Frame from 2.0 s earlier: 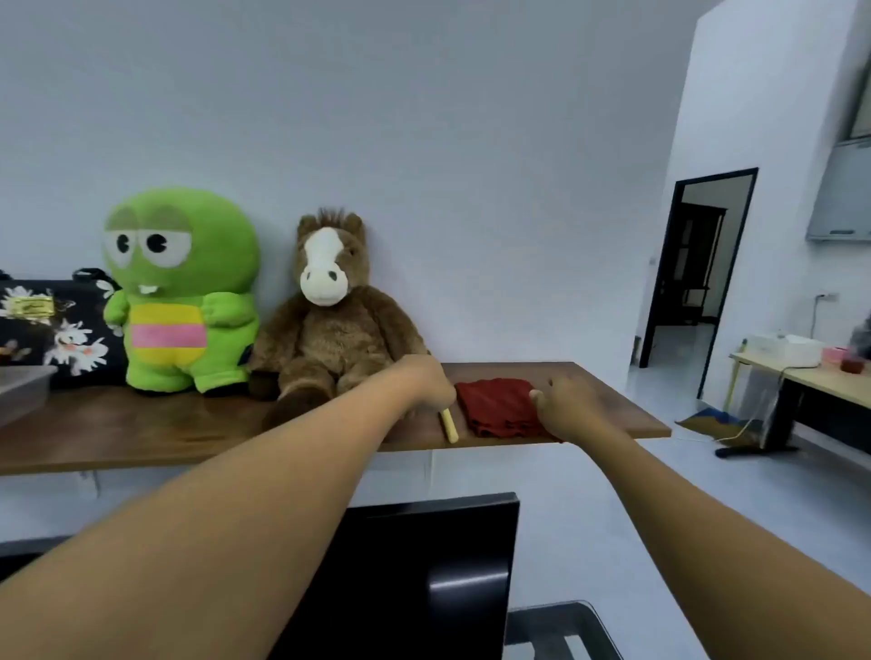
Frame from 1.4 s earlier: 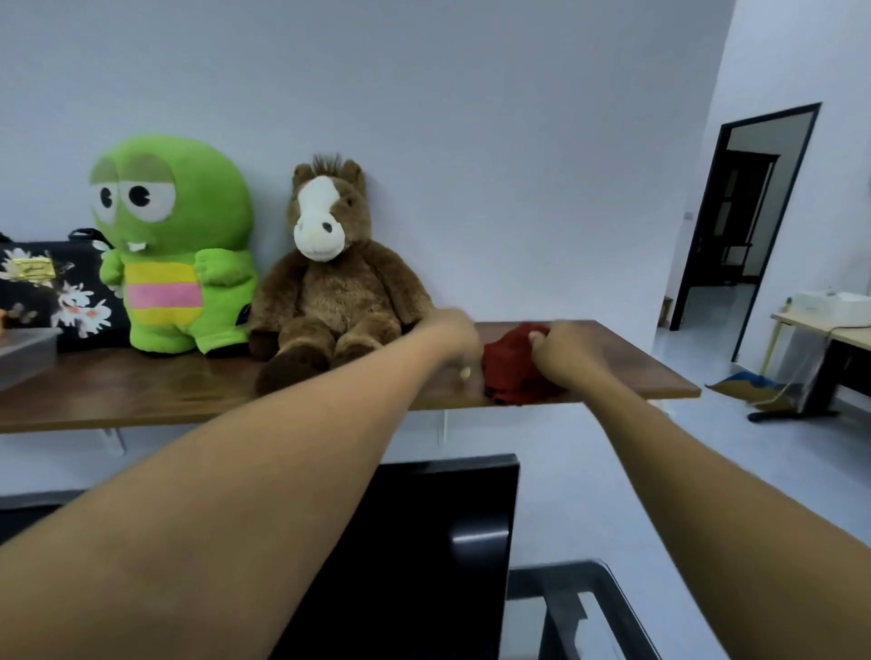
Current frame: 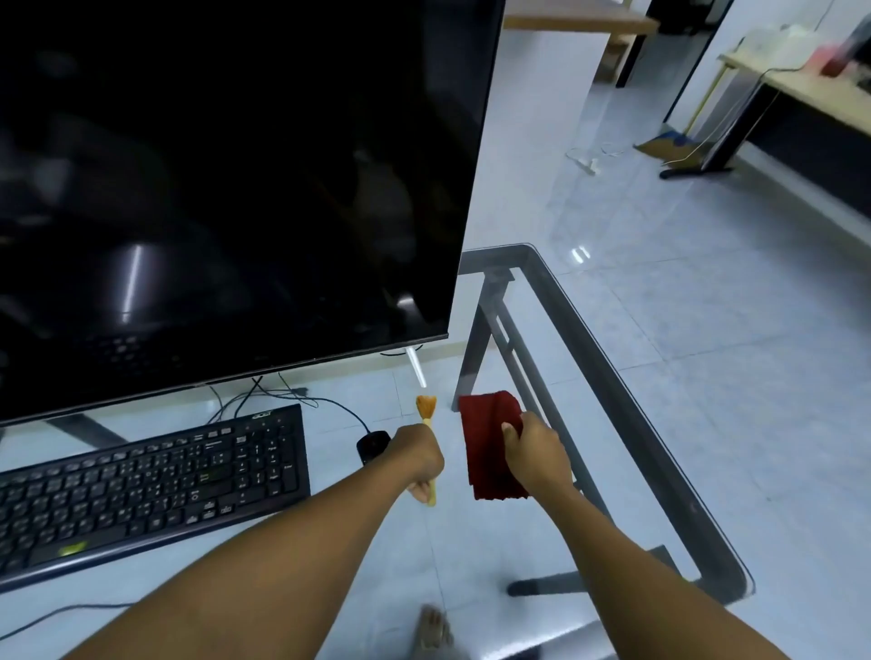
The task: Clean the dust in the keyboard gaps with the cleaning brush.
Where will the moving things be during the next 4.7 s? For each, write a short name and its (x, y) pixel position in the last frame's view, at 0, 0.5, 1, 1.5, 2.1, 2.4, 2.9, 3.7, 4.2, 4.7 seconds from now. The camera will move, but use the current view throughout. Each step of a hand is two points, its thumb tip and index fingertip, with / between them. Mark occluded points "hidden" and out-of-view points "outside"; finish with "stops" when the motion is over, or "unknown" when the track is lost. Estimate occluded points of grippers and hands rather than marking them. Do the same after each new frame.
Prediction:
yellow-handled cleaning brush: (429, 448) (437, 452) (394, 418) (123, 419) (2, 483) (22, 483) outside outside outside (38, 462)
dark red cloth: (491, 444) (495, 450) (516, 438) stops
left hand: (423, 463)/(430, 485) (444, 455)/(432, 462) (303, 401)/(307, 405) outside outside outside outside stops
right hand: (508, 419)/(515, 425) (465, 417)/(475, 407) (399, 430)/(407, 422) (127, 417)/(147, 403) (10, 462)/(10, 465) (30, 482)/(19, 482) (1, 498)/outside outside outside (42, 458)/(25, 469)

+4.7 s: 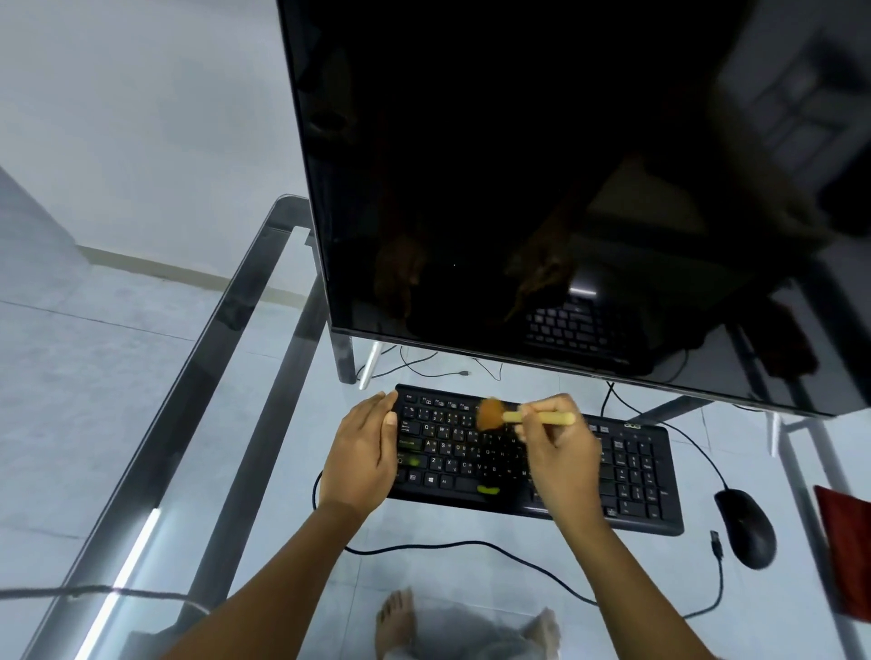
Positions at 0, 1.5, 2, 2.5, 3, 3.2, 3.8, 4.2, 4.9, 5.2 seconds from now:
yellow-handled cleaning brush: (525, 416) (506, 403) (505, 451) (478, 392) (510, 437) (541, 434) (595, 456) (590, 505) (607, 441) (659, 440)
left hand: (390, 413)/(393, 393) (392, 413)/(395, 391) (395, 413)/(396, 394) (395, 412)/(397, 393) (396, 413)/(396, 392) (397, 415)/(396, 394) (491, 439)/(481, 392) (514, 437)/(500, 391) (525, 446)/(504, 402) (586, 464)/(559, 407)
right hand: (521, 411)/(519, 420) (501, 402)/(497, 409) (499, 442)/(497, 450) (479, 383)/(477, 389) (520, 424)/(517, 432) (550, 430)/(544, 435) (596, 454)/(593, 458) (591, 483)/(590, 492) (616, 431)/(610, 437) (660, 436)/(658, 441)

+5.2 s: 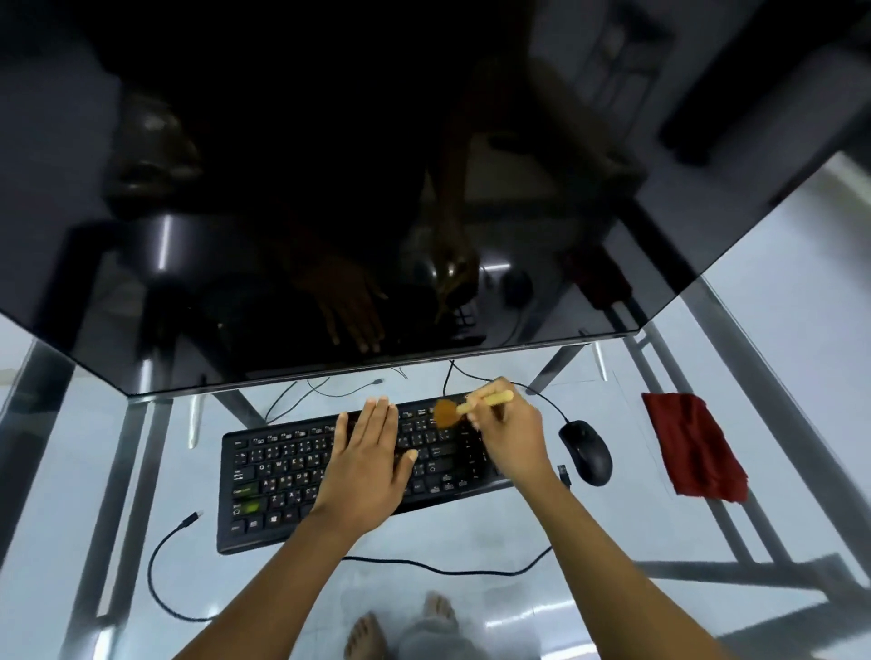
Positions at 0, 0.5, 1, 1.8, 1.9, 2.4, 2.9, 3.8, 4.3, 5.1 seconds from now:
yellow-handled cleaning brush: (474, 404) (523, 405) (538, 413) (536, 441) (548, 416) (525, 378) (512, 386) (562, 446) (517, 418) (444, 399)
left hand: (414, 449)/(393, 401) (439, 473)/(395, 419) (452, 495)/(397, 410) (452, 503)/(399, 414) (453, 502)/(398, 414) (450, 499)/(399, 424) (447, 498)/(396, 428) (450, 499)/(398, 424) (448, 500)/(400, 419) (404, 489)/(356, 433)
right hand: (474, 400)/(473, 405) (522, 402)/(520, 407) (532, 400)/(532, 412) (539, 418)/(541, 432) (547, 404)/(546, 416) (520, 367)/(518, 378) (514, 372)/(515, 382) (561, 436)/(560, 444) (522, 404)/(518, 413) (439, 390)/(437, 400)

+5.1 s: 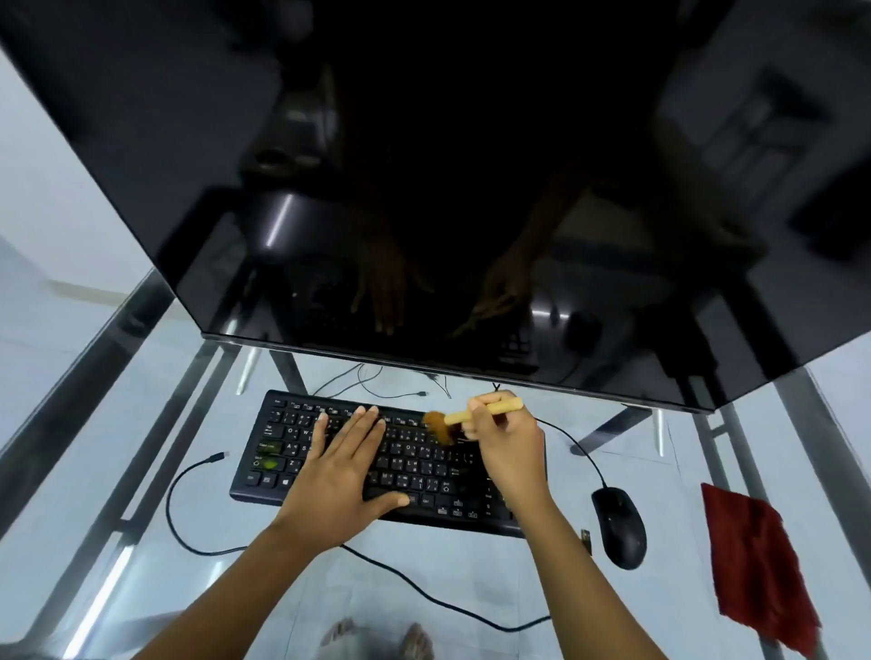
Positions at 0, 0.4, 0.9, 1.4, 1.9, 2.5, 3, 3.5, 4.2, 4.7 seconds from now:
yellow-handled cleaning brush: (472, 415) (443, 408) (403, 392) (328, 389) (271, 392) (234, 453) (325, 456) (385, 432) (356, 409) (297, 375)
left hand: (408, 493)/(379, 424) (324, 463)/(285, 404) (286, 499)/(251, 413) (281, 494)/(250, 414) (275, 494)/(223, 403) (269, 490)/(226, 406) (278, 501)/(232, 408) (287, 498)/(248, 405) (297, 492)/(250, 399) (297, 491)/(252, 401)
right hand: (470, 405)/(465, 414) (442, 401)/(436, 410) (402, 385)/(393, 390) (329, 377)/(326, 386) (273, 372)/(272, 380) (220, 462)/(215, 463) (329, 455)/(316, 460) (385, 428)/(381, 433) (358, 410)/(345, 411) (293, 376)/(282, 379)

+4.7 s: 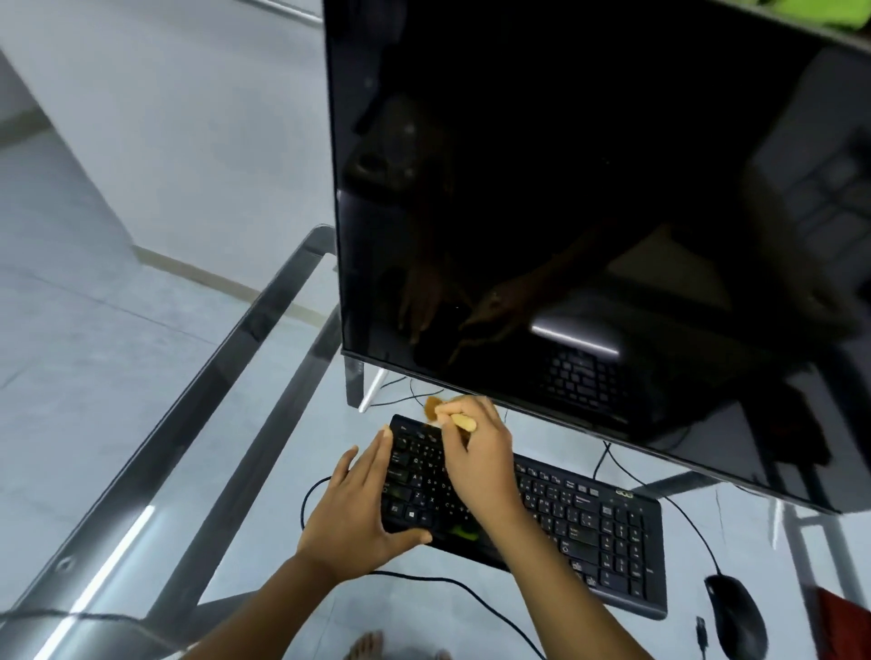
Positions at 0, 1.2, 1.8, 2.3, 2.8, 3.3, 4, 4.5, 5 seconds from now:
yellow-handled cleaning brush: (450, 415) (524, 453) (539, 496) (570, 538) (598, 543) (558, 472) (521, 444) (555, 463) (583, 476)
left hand: (435, 531)/(390, 429) (434, 531)/(390, 430) (438, 534)/(397, 432) (493, 549)/(472, 433) (492, 547)/(464, 445) (490, 549)/(444, 448) (487, 547)/(440, 450) (485, 549)/(461, 453) (498, 549)/(485, 464)
right hand: (446, 415)/(437, 417) (524, 450)/(516, 449) (545, 497)/(536, 495) (578, 537)/(572, 536) (599, 533)/(594, 537) (557, 463)/(548, 468) (521, 435)/(515, 441) (558, 456)/(552, 460) (586, 471)/(580, 475)

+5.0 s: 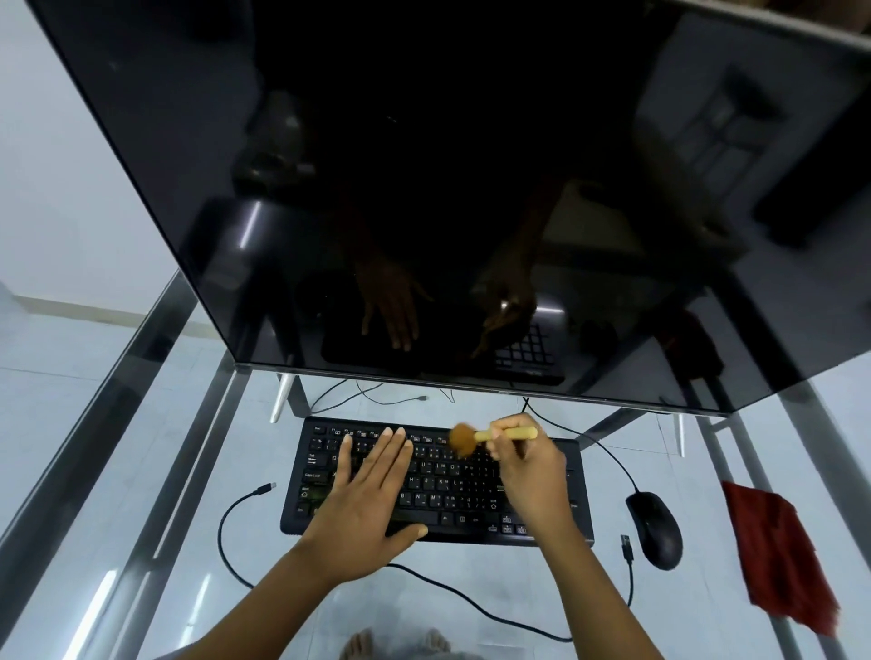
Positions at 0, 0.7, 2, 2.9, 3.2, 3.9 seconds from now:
yellow-handled cleaning brush: (493, 435) (503, 503) (604, 469) (643, 496) (649, 506) (760, 530)
left hand: (426, 524)/(406, 445) (475, 544)/(443, 445) (527, 541)/(491, 432) (526, 539)/(491, 432) (527, 541)/(490, 433) (698, 533)/(668, 456)
right hand: (496, 430)/(489, 435) (506, 488)/(501, 495) (595, 458)/(593, 464) (629, 487)/(625, 491) (636, 497)/(635, 500) (749, 543)/(760, 550)

